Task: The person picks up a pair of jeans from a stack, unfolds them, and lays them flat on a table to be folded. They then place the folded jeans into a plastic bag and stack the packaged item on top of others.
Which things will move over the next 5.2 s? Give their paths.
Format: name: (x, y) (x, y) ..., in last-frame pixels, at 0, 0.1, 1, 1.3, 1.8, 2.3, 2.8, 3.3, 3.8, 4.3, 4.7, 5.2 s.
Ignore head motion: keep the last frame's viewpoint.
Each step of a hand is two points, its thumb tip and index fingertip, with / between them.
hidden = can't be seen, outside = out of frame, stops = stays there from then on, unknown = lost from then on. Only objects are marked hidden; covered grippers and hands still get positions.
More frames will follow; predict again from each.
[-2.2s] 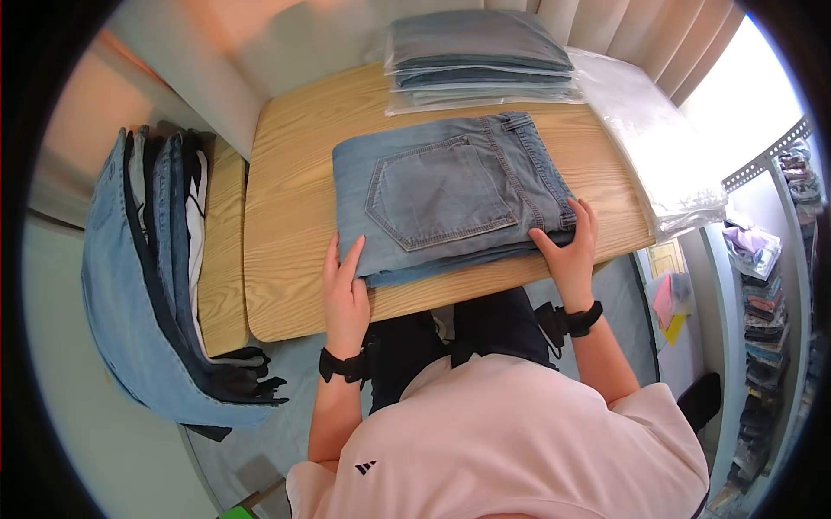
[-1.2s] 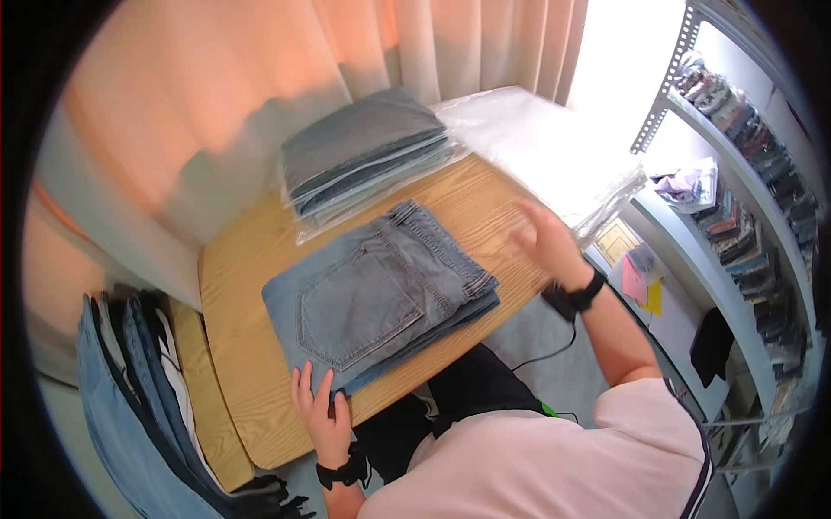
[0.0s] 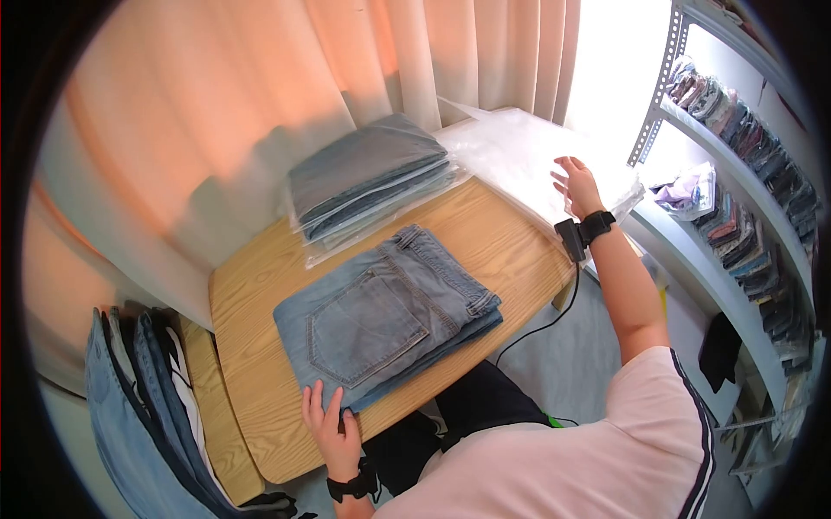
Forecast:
folded blue-gray jeans: (384, 318) (384, 318) (384, 318) (384, 318) (384, 318) (384, 318) (382, 316) (384, 313) (468, 294) (458, 295) (446, 288) (419, 314)
clear plastic zip bag: (539, 162) (528, 156) (395, 341) (384, 349) (343, 348) (272, 381) (287, 392) stops
left hand: (345, 416)/(340, 393) (345, 416)/(340, 392) (349, 442)/(347, 419) (347, 431)/(336, 395) (266, 407)/(256, 384) (220, 429)/(205, 417) (243, 466)/(220, 454) (347, 469)/(330, 444) (394, 393)/(380, 369) (398, 334)/(388, 330) (391, 324)/(385, 315) (368, 358)/(348, 339)
right hand: (563, 157)/(554, 160) (550, 152)/(538, 155) (358, 481)/(364, 478) (407, 420)/(395, 419) (441, 323)/(437, 289) (436, 305)/(445, 268) (462, 309)/(473, 299) (468, 286)/(457, 282) (564, 276)/(553, 269) (555, 279)/(539, 232) (547, 283)/(524, 256) (458, 356)/(443, 331)

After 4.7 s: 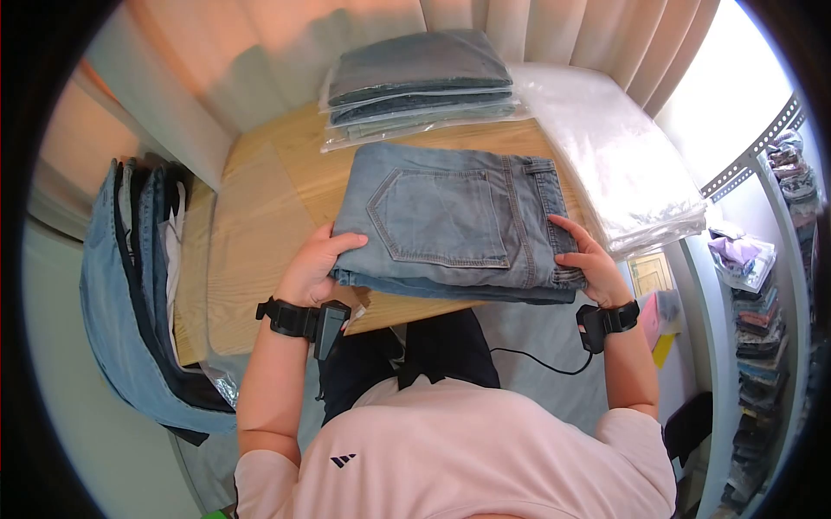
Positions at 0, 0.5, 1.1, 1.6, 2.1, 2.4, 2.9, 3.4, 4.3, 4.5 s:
folded blue-gray jeans: (454, 221) (418, 235) (448, 230) (454, 239) (447, 237) (442, 237) (452, 248) (463, 199) (482, 212) (493, 219)
clear plastic zip bag: (260, 257) (260, 257) (260, 257) (260, 257) (260, 257) (260, 257) (260, 257) (270, 283) (285, 239) (295, 243)
left hand: (365, 234)/(368, 223) (323, 261)/(317, 235) (417, 298)/(396, 226) (400, 302)/(400, 238) (445, 315)/(469, 290) (462, 319)/(478, 293) (277, 383)/(277, 368) (240, 402)/(232, 394) (276, 352)/(273, 356) (283, 354)/(281, 354)
right hand: (557, 265)/(547, 223) (423, 297)/(417, 264) (460, 311)/(453, 283) (517, 289)/(530, 249) (506, 270)/(479, 267) (479, 278)/(473, 268) (504, 282)/(500, 267) (551, 255)/(547, 245) (556, 275)/(553, 257) (555, 281)/(561, 257)

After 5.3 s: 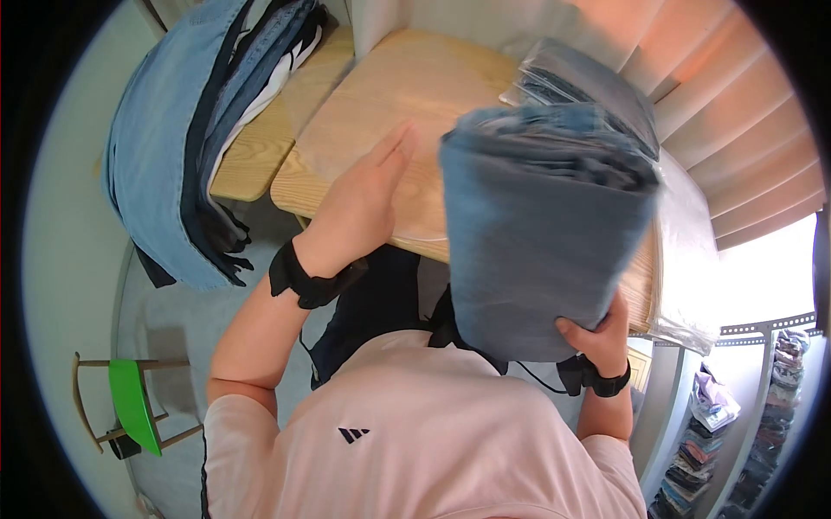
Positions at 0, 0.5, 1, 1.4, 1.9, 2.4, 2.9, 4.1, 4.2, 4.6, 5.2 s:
folded blue-gray jeans: (539, 234) (495, 235) (408, 139) (370, 92) (366, 125) (357, 146) (336, 125) (313, 102) (314, 102) (313, 93) (359, 196)
clear plastic zip bag: (396, 143) (414, 113) (401, 109) (377, 107) (376, 124) (365, 150) (359, 149) (355, 152) (351, 147) (307, 50) (351, 69)
left hand: (380, 192)/(420, 136) (385, 184)/(440, 111) (406, 185)/(467, 140) (382, 219)/(432, 184) (356, 235)/(399, 208) (313, 271)/(344, 248) (317, 293)/(336, 282) (295, 285)/(292, 262) (281, 274)/(283, 259) (113, 42)/(130, 54) unknown
right hand: (565, 319)/(581, 276) (532, 279)/(527, 237) (446, 164)/(438, 151) (389, 123)/(411, 107) (423, 102)/(421, 98) (421, 146)/(420, 126) (343, 200)/(330, 144) (512, 155)/(510, 160) (502, 156)/(499, 165) outside unknown

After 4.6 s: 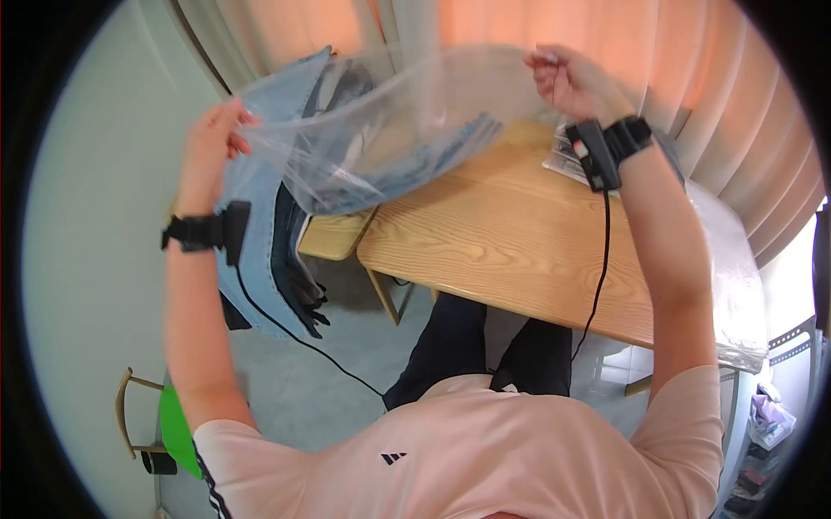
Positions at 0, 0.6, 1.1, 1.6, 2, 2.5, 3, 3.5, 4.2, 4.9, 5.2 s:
folded blue-gray jeans: (396, 171) (437, 256) (459, 96) (474, 168) (473, 196) (473, 196) (481, 221) (492, 238) (496, 246) (487, 249) (487, 249)
clear plastic zip bag: (390, 136) (426, 153) (458, 57) (479, 215) (478, 261) (477, 250) (482, 250) (494, 265) (499, 241) (499, 244) (493, 252)
left hand: (234, 104)/(249, 118) outside outside (353, 282)/(360, 275) (335, 304)/(331, 272) (391, 279)/(407, 259) (378, 238)/(389, 275) (385, 298)/(400, 285) (362, 240)/(378, 252) (375, 261)/(380, 278) (375, 262)/(379, 280)
right hand: (541, 45)/(536, 52) outside (623, 3)/(610, 5) (614, 280)/(602, 291) (604, 317)/(609, 289) (580, 268)/(554, 247) (597, 266)/(592, 277) (603, 309)/(600, 284) (617, 267)/(605, 271) (607, 278)/(602, 290) (550, 284)/(555, 264)

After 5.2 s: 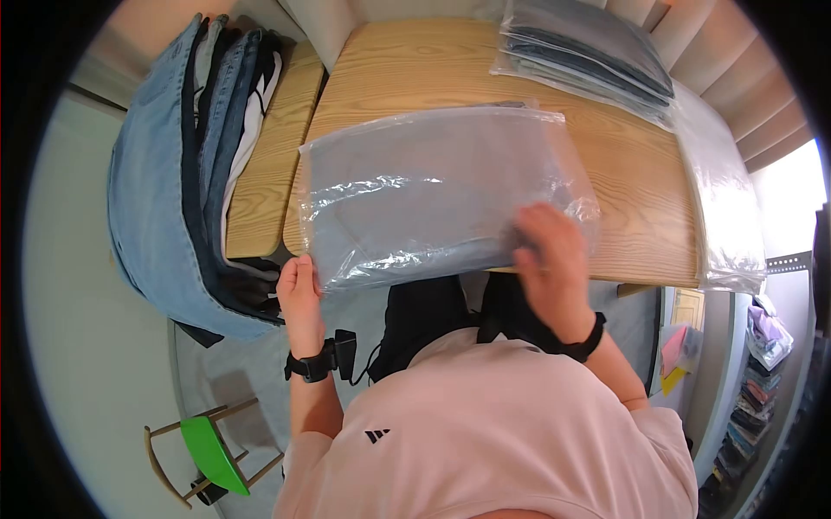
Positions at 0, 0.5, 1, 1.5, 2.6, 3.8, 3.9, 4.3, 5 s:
clear plastic zip bag: (444, 195) (434, 183) (434, 180) (437, 178) (438, 182) (433, 182) (434, 183) (443, 182) (434, 177)
left hand: (301, 254)/(312, 274) (396, 258)/(402, 193) (397, 260)/(405, 202) (392, 253)/(403, 202) (304, 146)/(306, 160) unknown
right hand: (530, 241)/(533, 216) (476, 223)/(461, 188) (474, 219)/(462, 184) (480, 218)/(473, 182) (558, 116)/(553, 118) (502, 218)/(478, 183) (503, 219)/(479, 182) (595, 191)/(577, 155) (491, 179)/(462, 154)

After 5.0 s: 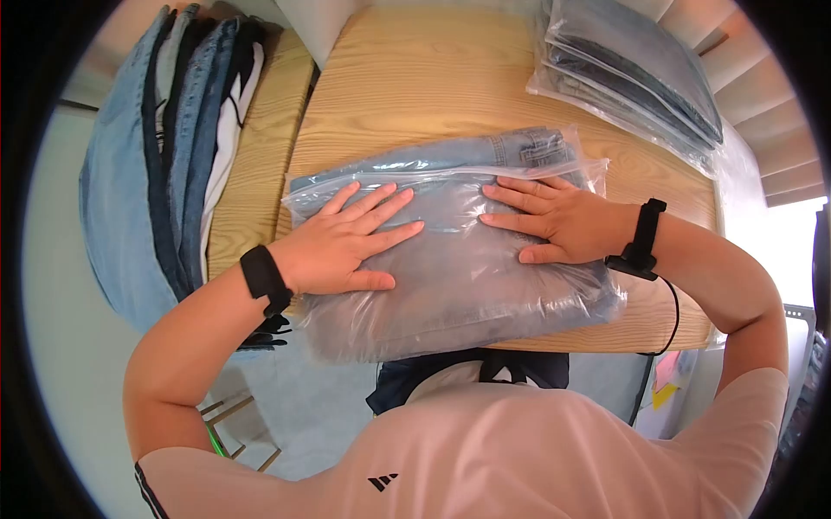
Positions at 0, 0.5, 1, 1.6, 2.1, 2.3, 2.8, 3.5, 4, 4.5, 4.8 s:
folded blue-gray jeans: (452, 244) (452, 244) (452, 244) (452, 244) (452, 244) (452, 244) (452, 244) (452, 244) (441, 221) (444, 295) (402, 212)
clear plastic zip bag: (452, 247) (457, 253) (462, 235) (510, 232) (498, 231) (499, 234) (450, 235) (468, 283) (450, 274) (447, 414) (398, 300)
left hand: (390, 286)/(416, 227) (377, 288)/(400, 227) (348, 174)/(367, 146) (603, 151)/(592, 147) (588, 145)/(573, 140) (553, 137)/(538, 131) (279, 197)/(272, 195) (363, 397)/(370, 376) (346, 348)/(352, 317) (262, 380)/(235, 347) (205, 316)/(188, 266)
right hand: (522, 260)/(488, 219) (562, 245)/(534, 197) (619, 172)/(607, 173) (606, 152)/(600, 157) (604, 150)/(599, 157) (606, 150)/(600, 155) (597, 151)/(592, 159) (634, 333)/(636, 308) (555, 321)/(558, 271) (620, 411)/(648, 315) (565, 296)/(570, 252)

